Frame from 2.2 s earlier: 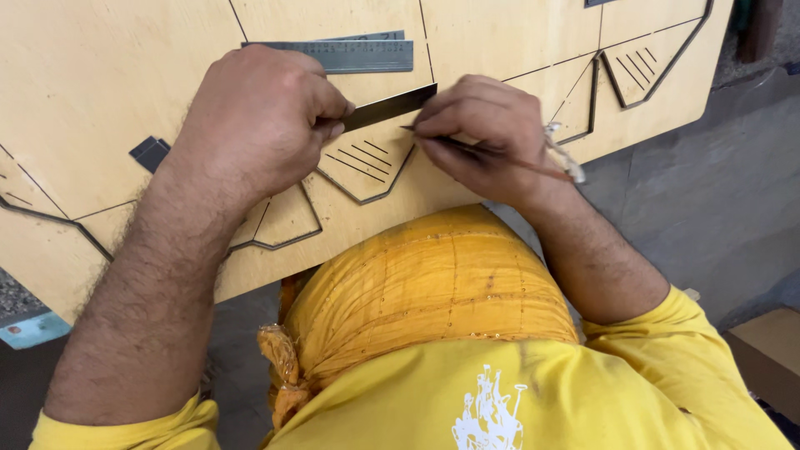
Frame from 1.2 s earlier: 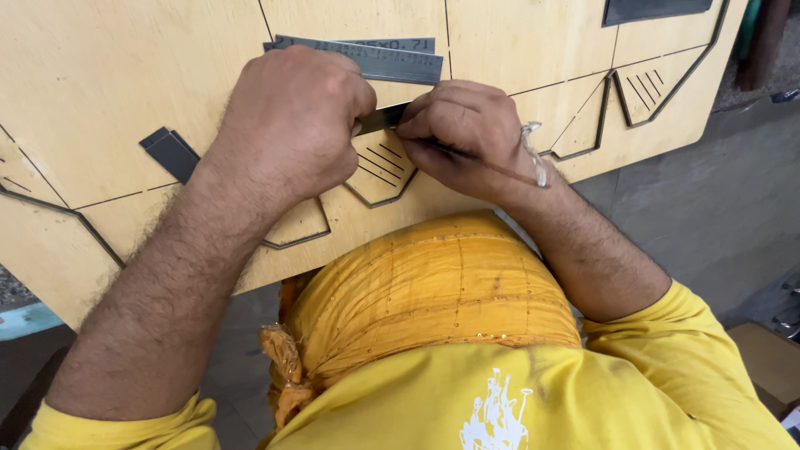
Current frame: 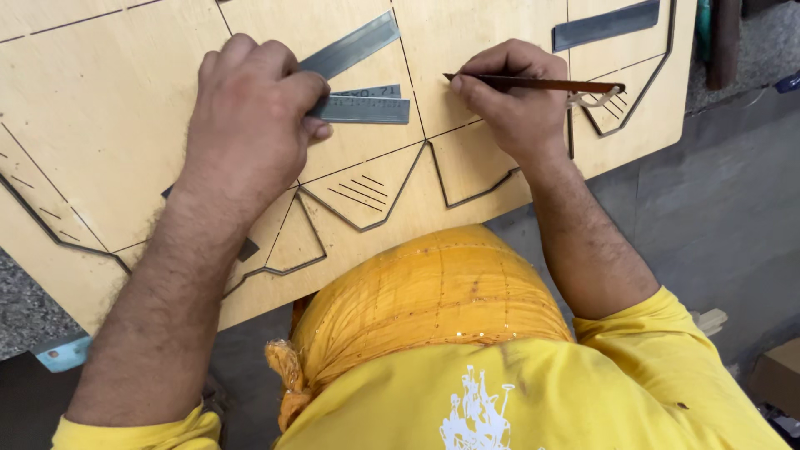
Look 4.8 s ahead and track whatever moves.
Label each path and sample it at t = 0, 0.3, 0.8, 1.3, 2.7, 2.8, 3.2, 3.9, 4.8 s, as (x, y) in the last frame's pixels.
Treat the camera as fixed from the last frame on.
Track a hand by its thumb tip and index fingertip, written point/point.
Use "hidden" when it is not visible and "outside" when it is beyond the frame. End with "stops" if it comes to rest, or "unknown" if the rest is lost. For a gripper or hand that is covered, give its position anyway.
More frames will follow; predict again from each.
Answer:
red-brown scriber blade with string: (538, 84) (535, 83) (534, 81) (535, 84) (525, 121) (505, 148) (437, 184) (429, 197) (530, 91)
steel rule strip: (335, 58) (339, 64) (317, 68) (317, 68) (317, 68) (317, 68) (317, 68) (317, 68) hidden
steel rule strip: (342, 110) (344, 124) (330, 104) (358, 150) (358, 152) (356, 152) (350, 156) (348, 158) (321, 71)
left hand: (333, 124)/(316, 91) (324, 124)/(310, 91) (312, 107)/(295, 87) (334, 157)/(341, 143) (317, 161)/(345, 151) (316, 161)/(344, 152) (314, 162)/(340, 152) (322, 161)/(342, 158) (314, 116)/(301, 99)
right hand: (461, 77)/(469, 72) (460, 77)/(467, 73) (458, 78)/(467, 73) (460, 79)/(469, 74) (440, 123)/(449, 116) (422, 148)/(431, 141) (378, 172)/(383, 168) (378, 178)/(379, 171) (454, 85)/(463, 83)

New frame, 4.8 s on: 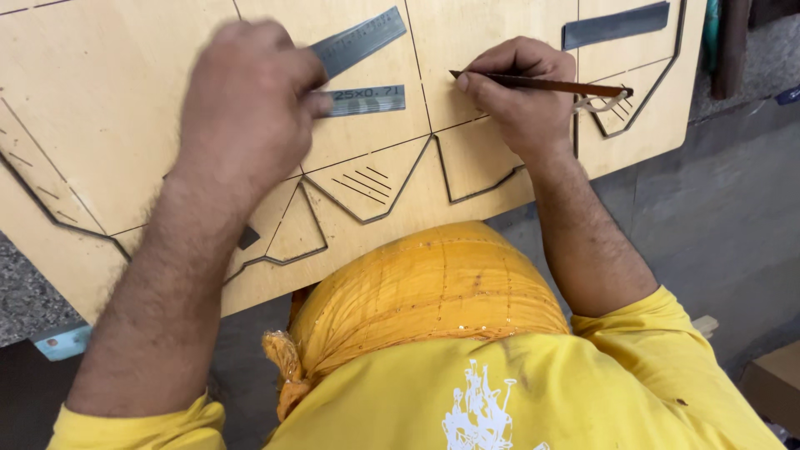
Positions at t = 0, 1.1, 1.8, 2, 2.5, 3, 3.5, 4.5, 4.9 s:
red-brown scriber blade with string: (544, 84) (536, 88) (535, 125) (527, 140) (539, 133) (480, 181) (528, 140) (451, 181) (447, 181)
steel rule strip with printed numbers: (344, 101) (376, 143) (380, 145) (380, 146) (378, 147) (381, 147) (376, 146) stops
left hand: (327, 102)/(314, 83) (360, 149)/(365, 141) (359, 144)/(370, 140) (360, 145)/(371, 138) (360, 150)/(368, 144) (360, 151)/(367, 146) (355, 147)/(367, 144) (351, 140)/(368, 141) (340, 145)/(369, 143)
right hand: (467, 76)/(476, 74) (461, 79)/(470, 78) (451, 122)/(462, 116) (443, 138)/(451, 131) (459, 126)/(469, 120) (411, 168)/(420, 161) (443, 127)/(451, 122) (388, 170)/(399, 166) (386, 169)/(398, 166)

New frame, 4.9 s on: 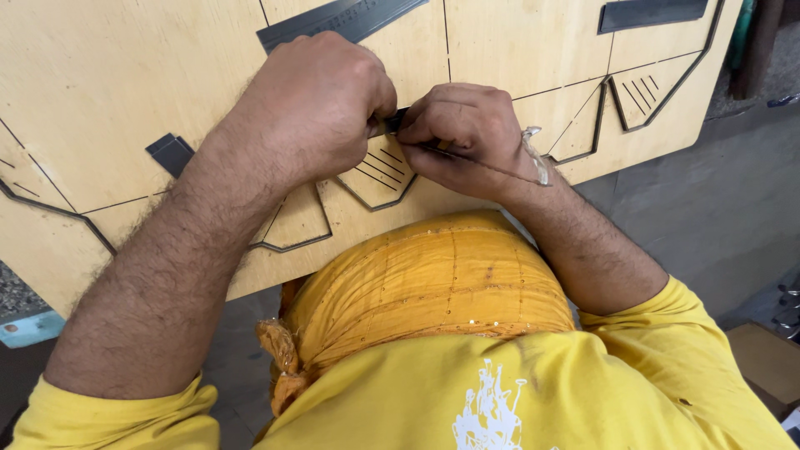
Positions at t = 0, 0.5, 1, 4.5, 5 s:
red-brown scriber blade with string: (469, 160) (454, 193) (581, 153) (465, 29) (439, 52)
right hand: (400, 143)/(417, 141) (399, 150)/(403, 139) (478, 124)/(497, 125) outside outside

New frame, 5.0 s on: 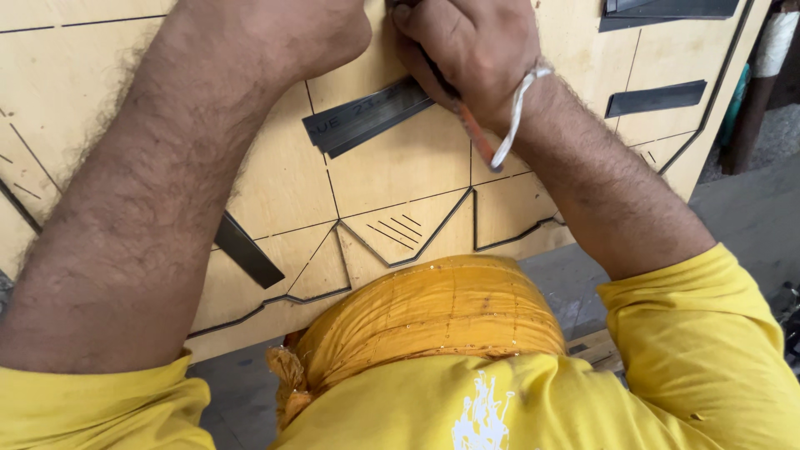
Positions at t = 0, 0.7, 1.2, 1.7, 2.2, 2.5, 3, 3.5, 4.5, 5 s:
red-brown scriber blade with string: (455, 98) (629, 108) (613, 123) (635, 98) (622, 171) (658, 188) (612, 163) (556, 172) (583, 131) (591, 137)
steel rule strip with printed numbers: hidden (406, 8) (413, 109) (410, 122) (401, 99) (345, 80) (204, 87) (151, 75) (102, 84) (102, 84)
bunch of shiny steel strips: (669, 10) (669, 10) (669, 10) (669, 10) (669, 10) (669, 10) (669, 10) (669, 10) outside (532, 8)
right hand: (422, 31)/(421, 32) (537, 71)/(550, 77) (526, 97)/(537, 100) (529, 119)/(544, 115) (544, 188)/(554, 184) (577, 188)/(585, 181) (561, 204)/(562, 192) (580, 218)/(568, 197) (550, 192)/(553, 167) (558, 198)/(561, 175)

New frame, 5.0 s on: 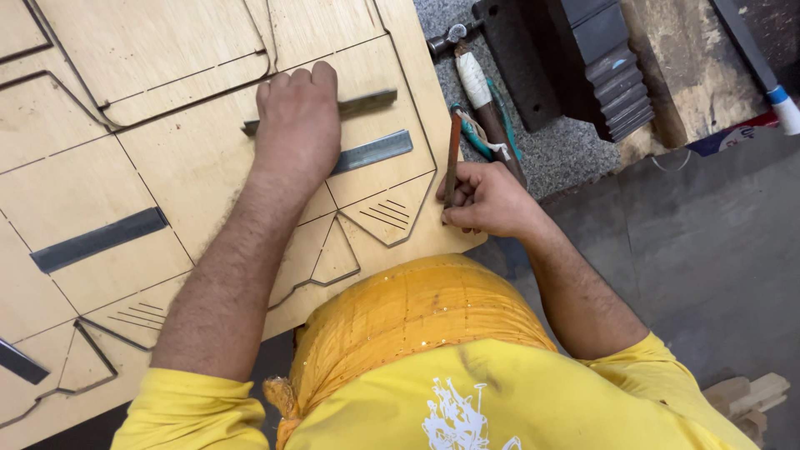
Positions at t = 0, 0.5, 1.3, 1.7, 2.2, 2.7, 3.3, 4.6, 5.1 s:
red-brown scriber blade with string: (451, 166) (449, 164) (441, 125) (335, 133) (314, 113) (323, 129) (345, 165) (367, 91) (424, 68)
bunch of shiny steel strips: (328, 111) (256, 84) (169, 99) (178, 175) (163, 185) (167, 191) (168, 196) (203, 194) (307, 159)
short blue-grey steel strips: (362, 155) (362, 155) (362, 155) (329, 154) (319, 152) (311, 162) (320, 183) (264, 273) (264, 273)
left hand: (319, 111)/(322, 90) (291, 95)/(287, 86) (236, 132)/(219, 124) (229, 194)/(192, 168) (225, 212)/(193, 186) (229, 215)/(200, 191) (226, 218)/(191, 190) (262, 202)/(215, 176) (138, 288)/(95, 269)
right hand: (446, 219)/(443, 201) (446, 218)/(444, 199) (435, 160)/(423, 156) (369, 157)/(360, 119) (367, 143)/(367, 125) (368, 154)/(365, 136) (388, 167)/(384, 149) (394, 108)/(399, 79) (324, 172)/(322, 143)

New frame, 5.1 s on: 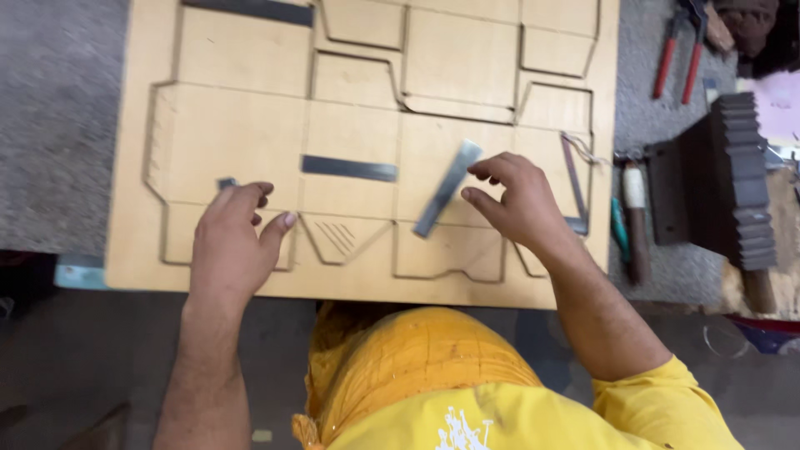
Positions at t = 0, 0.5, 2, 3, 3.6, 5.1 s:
long dark steel strip: hidden outside (373, 100) (467, 187) (485, 216) (688, 327)
long blue-grey steel strip: (248, 9) (248, 9) (248, 9) (269, 9) (316, 56) hidden
left hand: (291, 214)/(268, 186) (271, 130)/(256, 106) (339, 129)/(329, 119) (265, 36)/outside (304, 65)/(298, 58) unknown
right hand: (464, 190)/(472, 169) (441, 200)/(446, 184) (373, 160)/(374, 142) (465, 190)/(457, 194) (472, 219)/(462, 221) (645, 319)/(639, 319)

